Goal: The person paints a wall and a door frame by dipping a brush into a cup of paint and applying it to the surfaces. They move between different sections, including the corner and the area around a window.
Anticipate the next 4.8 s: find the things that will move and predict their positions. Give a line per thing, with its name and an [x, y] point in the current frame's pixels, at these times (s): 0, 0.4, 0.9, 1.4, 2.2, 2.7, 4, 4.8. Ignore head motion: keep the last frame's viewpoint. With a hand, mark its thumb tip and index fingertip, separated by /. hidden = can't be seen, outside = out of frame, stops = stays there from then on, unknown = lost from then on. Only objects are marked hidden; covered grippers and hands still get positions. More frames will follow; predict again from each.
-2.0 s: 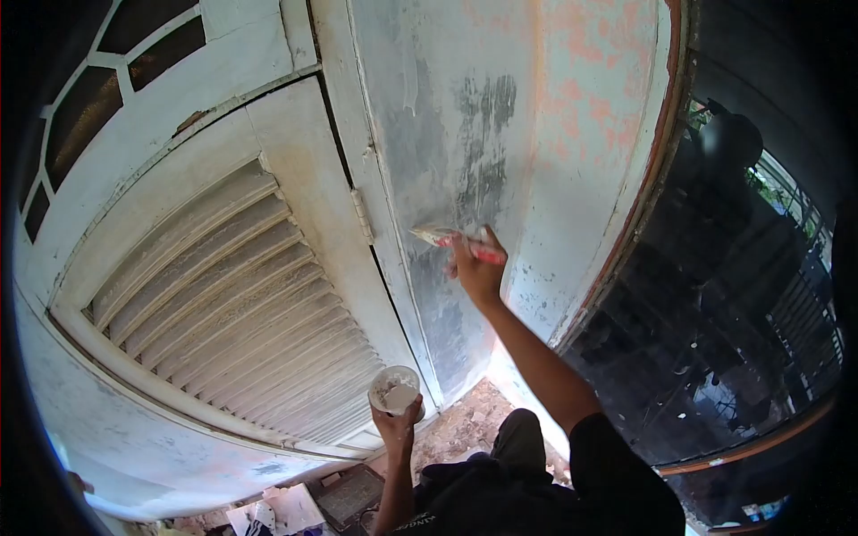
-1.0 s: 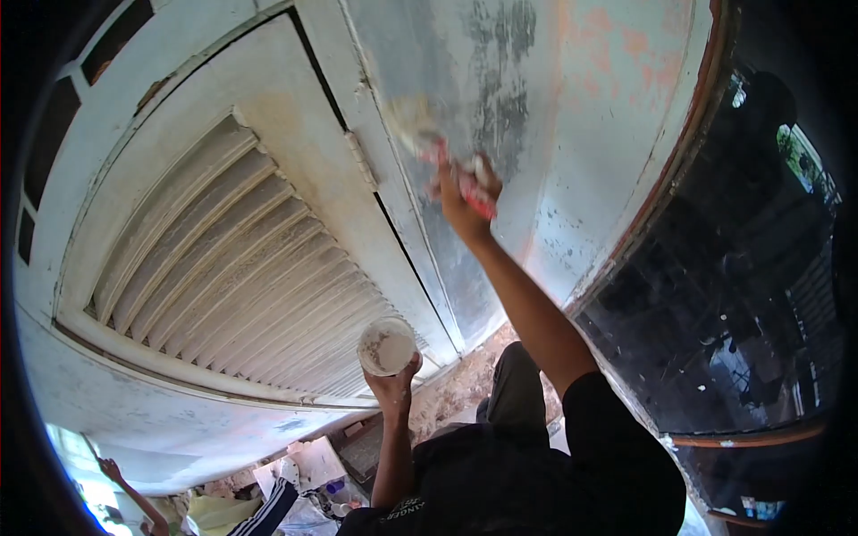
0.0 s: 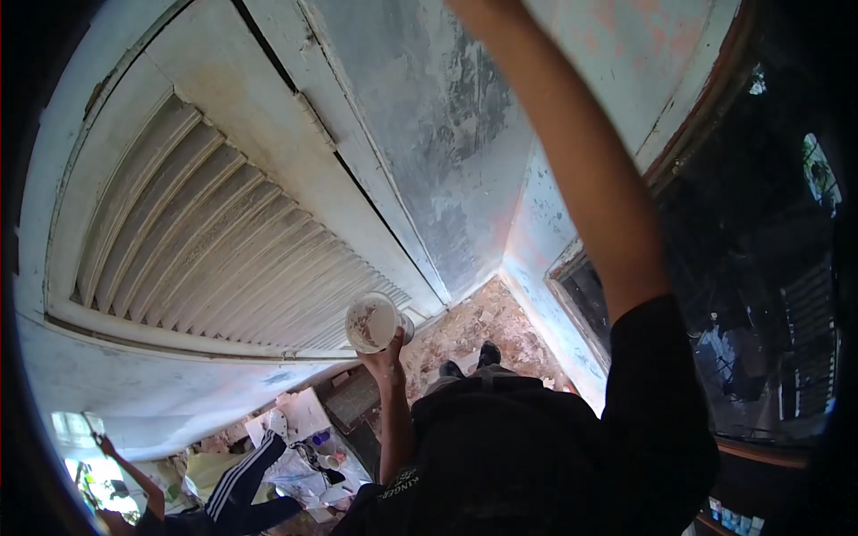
red-handled paintbrush: [433, 217] [428, 227] [366, 43] outside [449, 145] hidden hidden [445, 203]
plastic cup of white paint: [375, 324] [360, 346] [340, 340] [338, 335] [337, 339] [353, 322] [361, 323] [346, 344]
left hand: [400, 329]/[362, 312] [383, 349]/[347, 335] [359, 345]/[333, 330] [357, 342]/[331, 324] [356, 345]/[327, 326] [370, 332]/[342, 313] [383, 333]/[351, 309] [365, 353]/[335, 331]
right hand: outside [428, 232]/[427, 230] [336, 40]/[347, 46] outside [454, 124]/[448, 133] outside unknown

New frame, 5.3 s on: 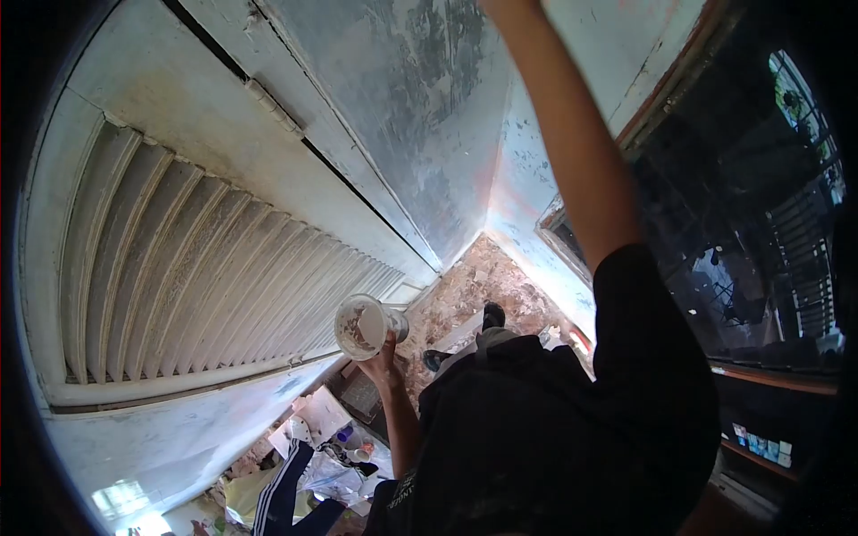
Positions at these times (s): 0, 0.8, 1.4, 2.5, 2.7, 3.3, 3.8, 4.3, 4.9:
red-handled paintbrush: [442, 173] [474, 178] [435, 257] outside hidden [502, 110] hidden [491, 153] hidden
plastic cup of white paint: [375, 319] [408, 269] [399, 276] [430, 187] [410, 250] [344, 345] [364, 334] [360, 347] [365, 330]

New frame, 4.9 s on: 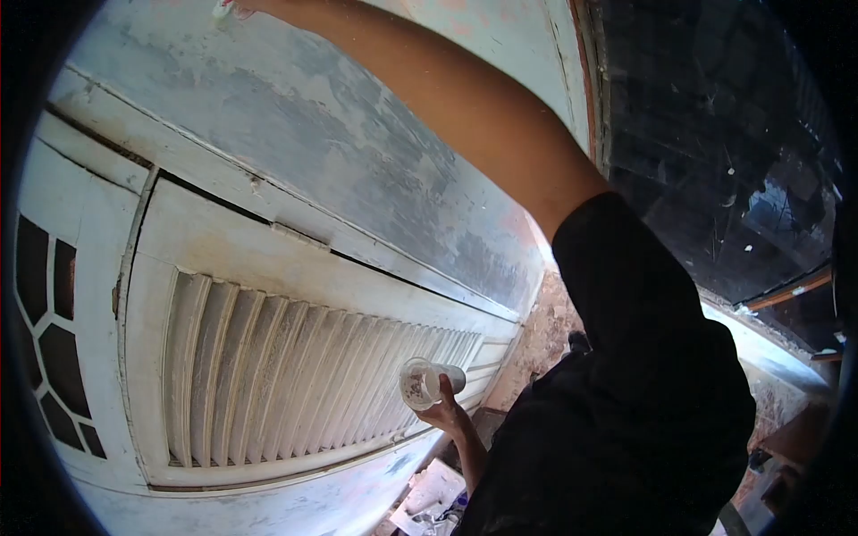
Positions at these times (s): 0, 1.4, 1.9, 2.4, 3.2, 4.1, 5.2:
red-handled paintbrush: [228, 8] [362, 18] [493, 157] [495, 167] [502, 192] [489, 245] [432, 74]
plastic cup of white paint: [428, 383] [417, 418] [419, 407] [442, 365] [479, 294] [468, 286] [439, 341]
left hand: [443, 375]/[409, 375] [437, 412]/[405, 410] [440, 399]/[406, 399] unknown
right hand: outside [376, 6]/[372, 5] [472, 141]/[479, 139] unknown

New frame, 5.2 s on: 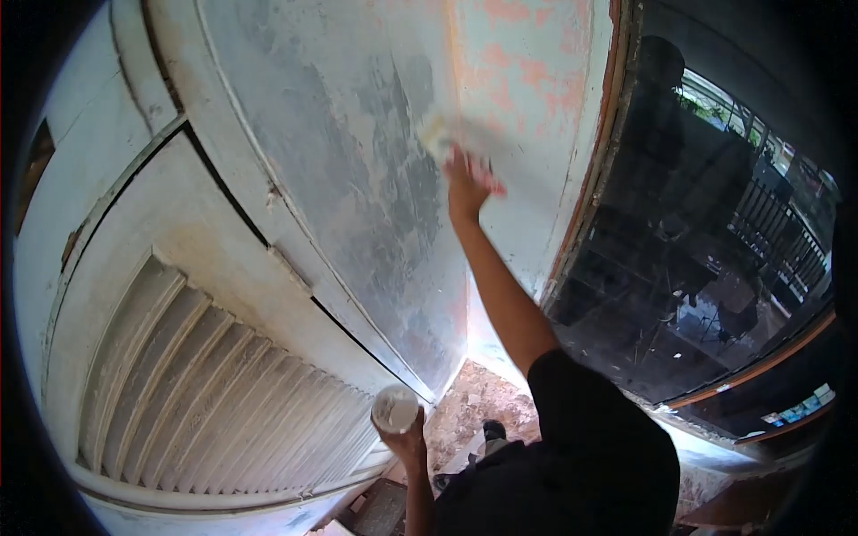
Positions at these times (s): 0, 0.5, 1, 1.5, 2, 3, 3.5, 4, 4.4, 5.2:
red-handled paintbrush: [460, 158] [469, 143] [455, 103] [472, 221] hidden hidden [480, 195] [475, 203] [470, 210] [440, 334]
plastic cup of white paint: [395, 410] [385, 434] [392, 435] [404, 429] hidden [409, 424] [410, 411] [405, 409] [398, 420] [430, 366]
left hand: [423, 409]/[384, 401] [412, 434]/[375, 424] [418, 436]/[381, 424] [429, 430]/[391, 419] unknown
right hand: [457, 151]/[472, 149] [459, 132]/[474, 132] [461, 91]/[458, 90] [465, 214]/[469, 217] unknown

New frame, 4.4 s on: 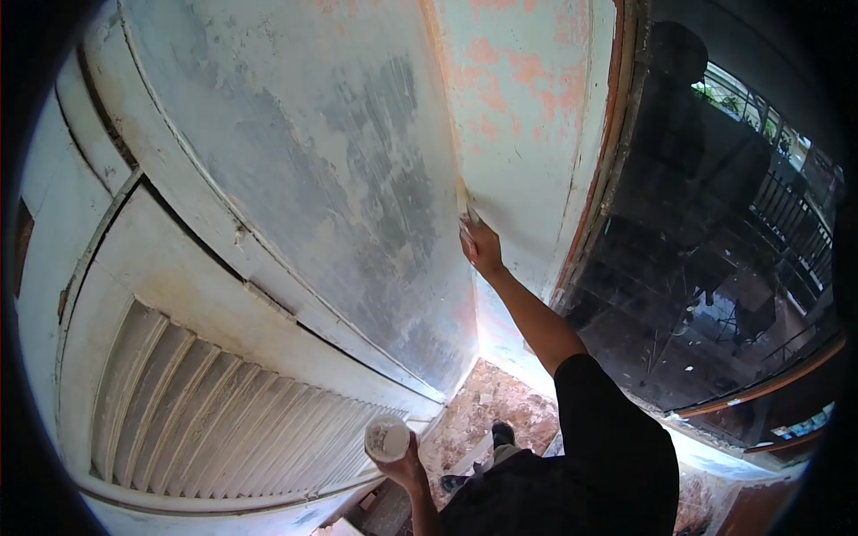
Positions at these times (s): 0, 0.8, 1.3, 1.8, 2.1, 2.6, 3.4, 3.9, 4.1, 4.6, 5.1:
red-handled paintbrush: [466, 221] [423, 365] [443, 356] [464, 332] [490, 190] [462, 172] [460, 164] [459, 158] [479, 233] [458, 63] hidden
plastic cup of white paint: [387, 440] [419, 390] [411, 397] [416, 360] [415, 358] [407, 417] [421, 429] [429, 436] [429, 441] [430, 434] [420, 426]
left hand: [414, 434]/[372, 431] [440, 388]/[401, 376] [436, 396]/[394, 384] [445, 361]/[404, 348] [446, 361]/[402, 349] [436, 415]/[393, 406] unknown
right hand: [462, 233]/[461, 219] [413, 375]/[421, 369] [441, 347]/[441, 347] [487, 319]/[476, 323] [511, 186]/[498, 183] [456, 187]/[458, 170] unknown

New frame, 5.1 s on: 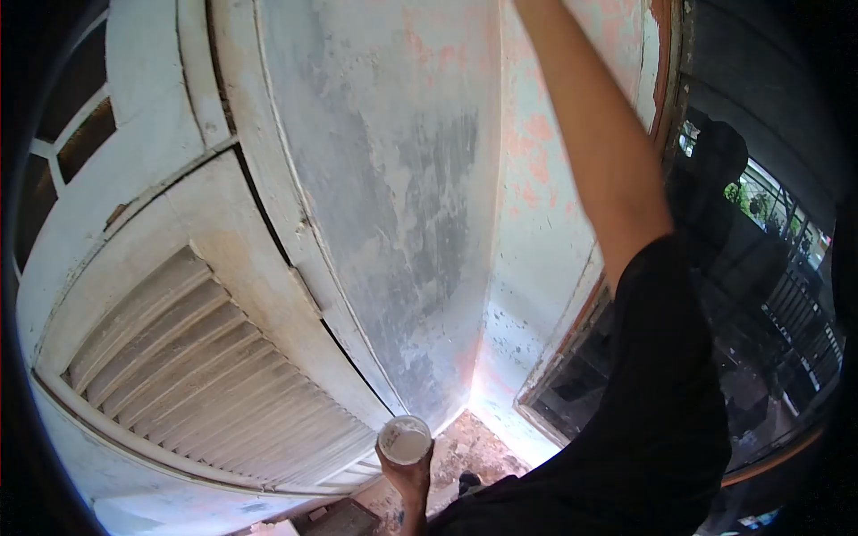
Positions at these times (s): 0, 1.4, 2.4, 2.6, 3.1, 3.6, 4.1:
red-handled paintbrush: hidden outside [511, 367] [465, 417] [442, 453] [487, 440] [560, 433]
plastic cup of white paint: [405, 441] [385, 454] [442, 416] [440, 429] [416, 456] [426, 442] [498, 437]
left hand: [431, 443]/[387, 430] [412, 459]/[371, 442] [462, 426]/[431, 402] [461, 437]/[429, 411] [436, 463]/[404, 436] [451, 456]/[417, 420] [519, 456]/[494, 412]
right hand: outside outside [499, 368]/[505, 366] [454, 424]/[462, 415] [423, 453]/[436, 450] [504, 433]/[501, 432] [588, 429]/[576, 424]

